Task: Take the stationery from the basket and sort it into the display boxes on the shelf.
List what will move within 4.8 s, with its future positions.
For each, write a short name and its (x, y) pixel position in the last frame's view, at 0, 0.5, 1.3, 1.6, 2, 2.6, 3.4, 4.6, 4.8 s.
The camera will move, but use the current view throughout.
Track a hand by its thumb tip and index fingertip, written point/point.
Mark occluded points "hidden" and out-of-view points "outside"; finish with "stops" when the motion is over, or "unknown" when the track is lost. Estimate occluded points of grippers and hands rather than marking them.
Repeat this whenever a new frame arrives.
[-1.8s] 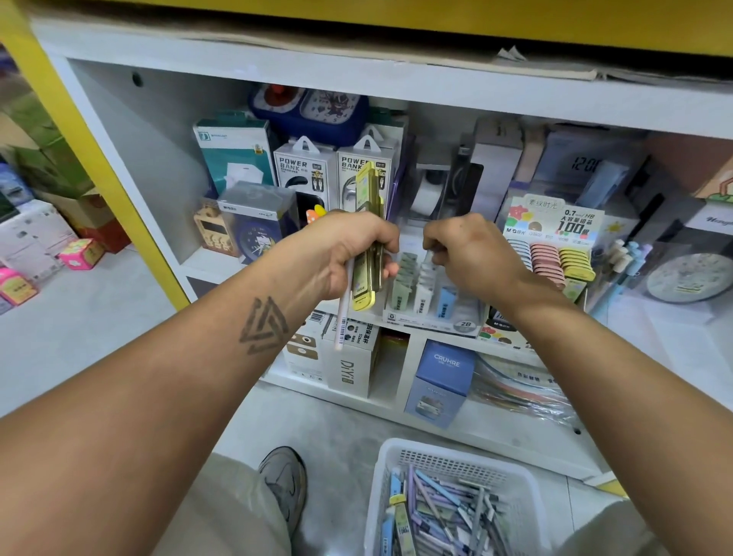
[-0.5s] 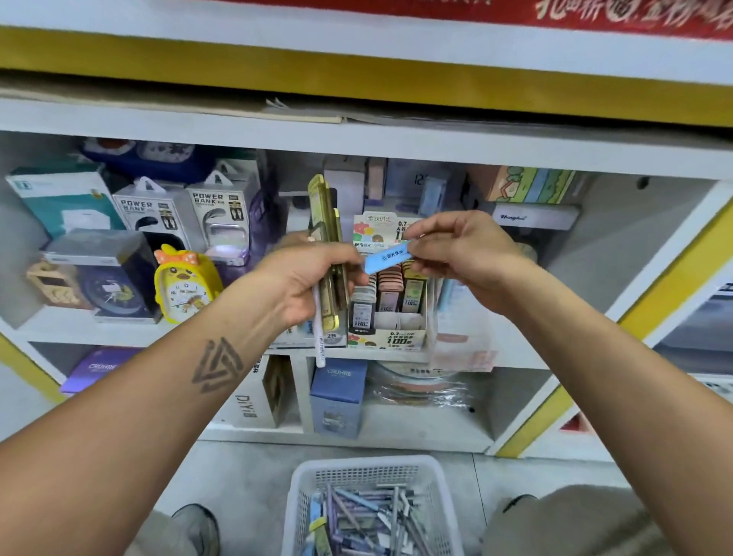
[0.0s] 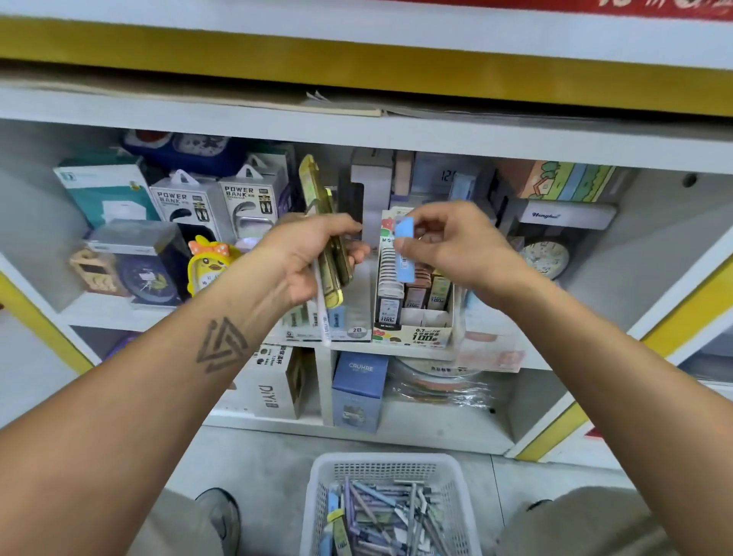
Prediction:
blue eraser: (404, 249) (343, 265) (327, 296) (329, 296) (329, 302) hidden hidden hidden hidden
yellow-capped pencil lead case: hidden hidden hidden hidden hidden (424, 260) (452, 284) hidden hidden
yellow-capped pencil lead case: (329, 269) (277, 282) (263, 297) (264, 296) (279, 304) (366, 294) (368, 302) (375, 317) (371, 312)
pale pink mechanical pencil: (321, 304) (265, 318) (246, 326) (247, 325) (259, 331) (353, 320) (349, 325) (352, 340) (350, 333)
left hand: (363, 231)/(362, 238) (307, 258)/(304, 256) (297, 273)/(298, 273) (301, 274)/(302, 277) (330, 278)/(324, 284) (411, 266)/(409, 267) (416, 274)/(408, 269) (438, 291)/(434, 281) (432, 286)/(428, 283)
right hand: (398, 244)/(398, 239) (350, 257)/(349, 259) (350, 284)/(335, 287) (354, 283)/(324, 276) (354, 265)/(328, 257) (453, 238)/(449, 225) (464, 254)/(447, 249) (426, 245)/(421, 233) (444, 246)/(441, 231)

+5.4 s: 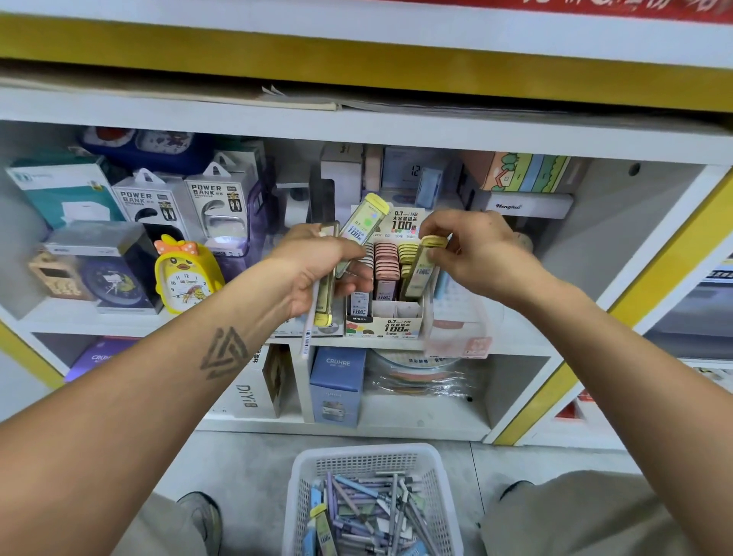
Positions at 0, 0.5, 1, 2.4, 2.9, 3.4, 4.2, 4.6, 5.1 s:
yellow-capped pencil lead case: (423, 267) (410, 283) hidden hidden hidden hidden hidden hidden hidden
yellow-capped pencil lead case: (360, 229) (373, 238) (405, 250) hidden hidden hidden hidden hidden hidden
yellow-capped pencil lead case: (325, 292) (333, 300) (337, 304) (362, 238) (402, 200) (424, 275) (409, 278) stops
pale pink mechanical pencil: (312, 312) (317, 321) (313, 326) (366, 294) (386, 247) (346, 229) (360, 239) (368, 233) (373, 235)
left hand: (364, 256)/(361, 253) (376, 267)/(371, 263) (394, 276)/(389, 277) (385, 218)/(382, 242) (392, 275)/(386, 262) (355, 256)/(351, 245) (362, 264)/(358, 248) (369, 267)/(365, 253) (374, 269)/(370, 254)
right hand: (431, 250)/(421, 238) (423, 254)/(421, 261) (427, 220)/(422, 216) (358, 279)/(352, 265) (403, 235)/(394, 223) (430, 256)/(424, 242) (411, 249)/(407, 241) (409, 255)/(416, 247) (416, 259)/(428, 257)

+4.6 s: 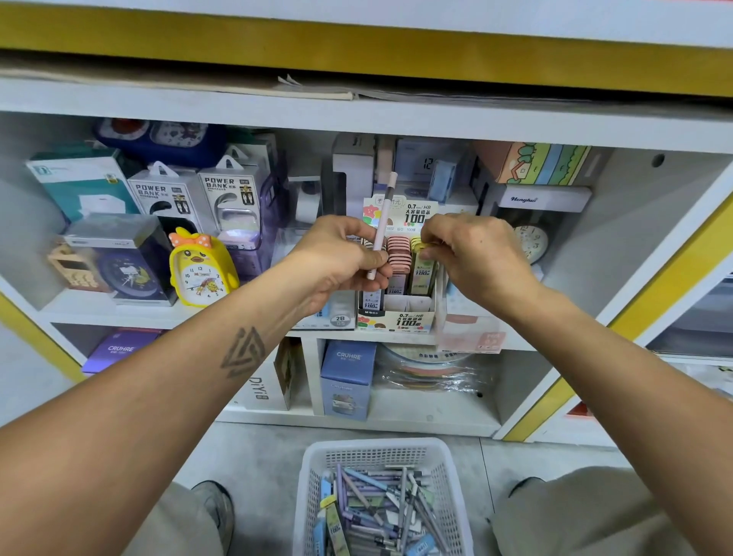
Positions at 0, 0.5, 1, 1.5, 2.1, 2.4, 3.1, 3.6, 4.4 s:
yellow-capped pencil lead case: (421, 273) (424, 275) (426, 276) (424, 291) (425, 289) (425, 289) hidden hidden hidden
pale pink mechanical pencil: (381, 226) (386, 229) (389, 227) (388, 227) (392, 227) (416, 239) (490, 235) (466, 261) hidden
left hand: (382, 261)/(378, 246) (387, 263)/(383, 248) (389, 263)/(384, 247) (388, 262)/(384, 247) (391, 265)/(389, 249) (410, 280)/(405, 263) (453, 313)/(451, 285) (451, 306)/(448, 294) (451, 303)/(441, 294)
right hand: (423, 249)/(430, 240) (429, 253)/(442, 251) (430, 256)/(440, 252) (435, 270)/(429, 271) (453, 245)/(437, 240) (433, 206)/(436, 197) (507, 209)/(515, 201) (476, 240)/(483, 236) (487, 251)/(474, 223)

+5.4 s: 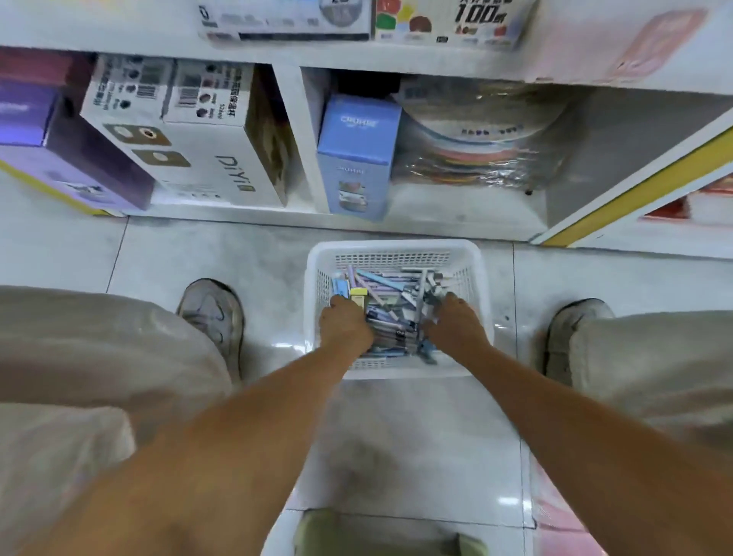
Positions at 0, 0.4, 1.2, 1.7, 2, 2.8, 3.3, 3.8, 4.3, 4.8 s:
bunch of pastel pens and stationery: (389, 312) (390, 313) (386, 323) (387, 320) (390, 316) (404, 318) (462, 173) hidden hidden hidden
white eraser: hidden hidden hidden hidden hidden hidden (473, 119) outside outside outside
yellow-capped pencil lead case: (357, 299) (359, 283) (356, 286) (350, 277) (349, 281) (357, 269) outside hidden hidden hidden
left hand: (360, 333)/(340, 310) (359, 320)/(348, 303) (397, 300)/(391, 305) (399, 293)/(387, 294) (396, 294)/(383, 296) (412, 283)/(398, 280) (484, 118)/(476, 110) outside outside outside
right hand: (423, 323)/(442, 310) (417, 322)/(435, 305) (396, 321)/(392, 320) (387, 304)/(390, 304) (401, 293)/(404, 303) (415, 284)/(414, 287) (482, 149)/(467, 66) outside outside outside

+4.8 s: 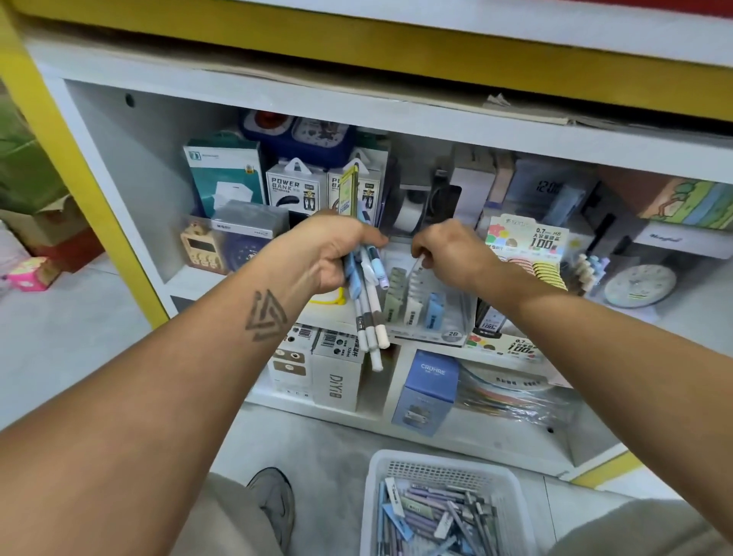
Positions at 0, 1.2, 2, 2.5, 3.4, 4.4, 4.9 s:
bunch of pastel pens and stationery: (364, 287) (505, 329) (506, 306) (514, 305) (542, 304) (575, 291) (553, 273)
yellow-capped pencil lead case: (348, 193) (531, 254) (580, 284) (558, 315) stops
purple mechanical pencil: hidden hidden hidden hidden (649, 272) (615, 296) (611, 294)
left hand: (382, 250)/(374, 239) (555, 320)/(548, 290) (550, 282)/(528, 267) (559, 276)/(537, 259) (588, 276)/(564, 260) (598, 259)/(579, 245) (557, 241)/(548, 236)
right hand: (439, 255)/(418, 250) (547, 222)/(550, 240) (595, 264)/(613, 252) (575, 281)/(565, 287) (670, 247)/(676, 241) (621, 280)/(623, 281) (608, 267)/(595, 264)

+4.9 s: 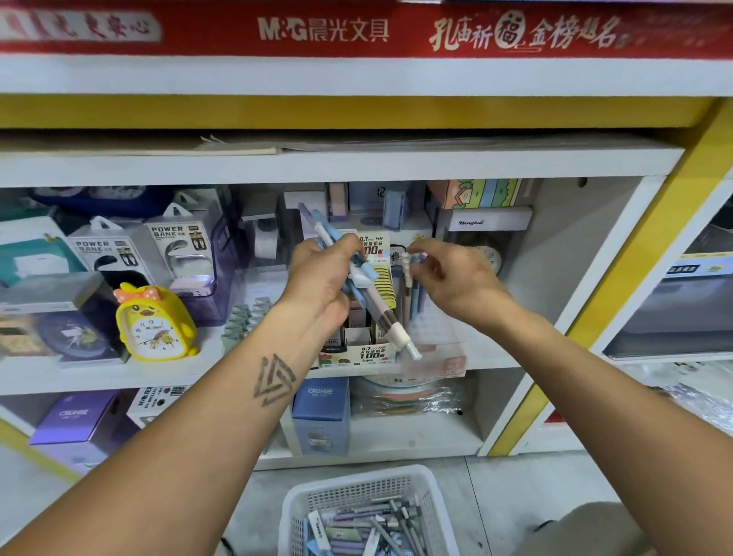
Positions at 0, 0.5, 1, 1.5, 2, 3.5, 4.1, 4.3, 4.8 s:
bunch of pastel pens and stationery: (361, 281) (339, 277) (353, 289) (355, 285) (351, 282) (353, 268) stops
pale pink mechanical pencil: hidden (370, 275) (440, 273) (416, 299) (414, 302) hidden hidden hidden hidden
gray mechanical pencil: hidden hidden hidden hidden hidden (451, 278) (435, 284) (435, 282) hidden
left hand: (358, 249)/(346, 247) (330, 248)/(319, 246) (350, 258)/(341, 251) (355, 255)/(346, 248) (350, 250)/(342, 243) stops
right hand: (409, 263)/(405, 261) (399, 291)/(395, 288) (445, 236)/(443, 240) (416, 275)/(412, 282) (409, 286)/(402, 281) (473, 249)/(461, 247) (445, 261)/(440, 254) (451, 259)/(444, 259) (409, 279)/(406, 283)

